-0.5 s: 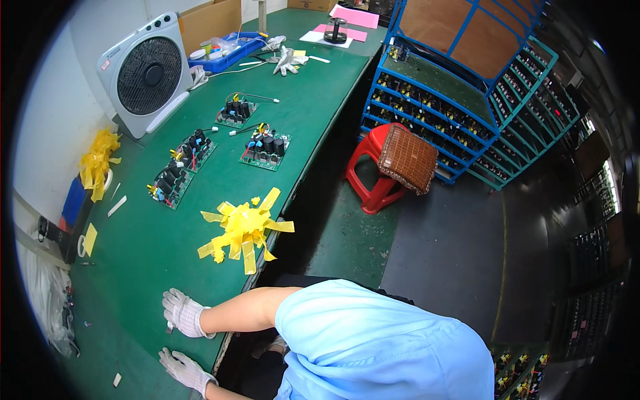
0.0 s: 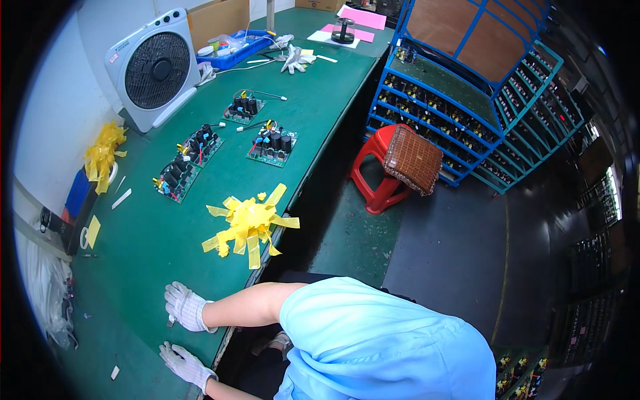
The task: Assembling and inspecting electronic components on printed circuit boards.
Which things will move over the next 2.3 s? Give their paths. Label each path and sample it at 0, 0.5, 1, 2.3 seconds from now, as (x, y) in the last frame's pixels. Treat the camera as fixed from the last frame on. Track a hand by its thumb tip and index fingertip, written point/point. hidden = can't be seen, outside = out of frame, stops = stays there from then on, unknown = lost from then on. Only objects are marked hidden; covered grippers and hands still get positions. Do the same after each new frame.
small metal blade tool: (171, 320) (171, 319) (171, 325) (166, 343)
left hand: (173, 347)/(165, 343) (173, 346)/(166, 343) (179, 350)/(168, 347) (196, 330)/(175, 332)
right hand: (179, 317)/(173, 306) (177, 315)/(172, 305) (177, 320)/(175, 312) (169, 344)/(161, 333)

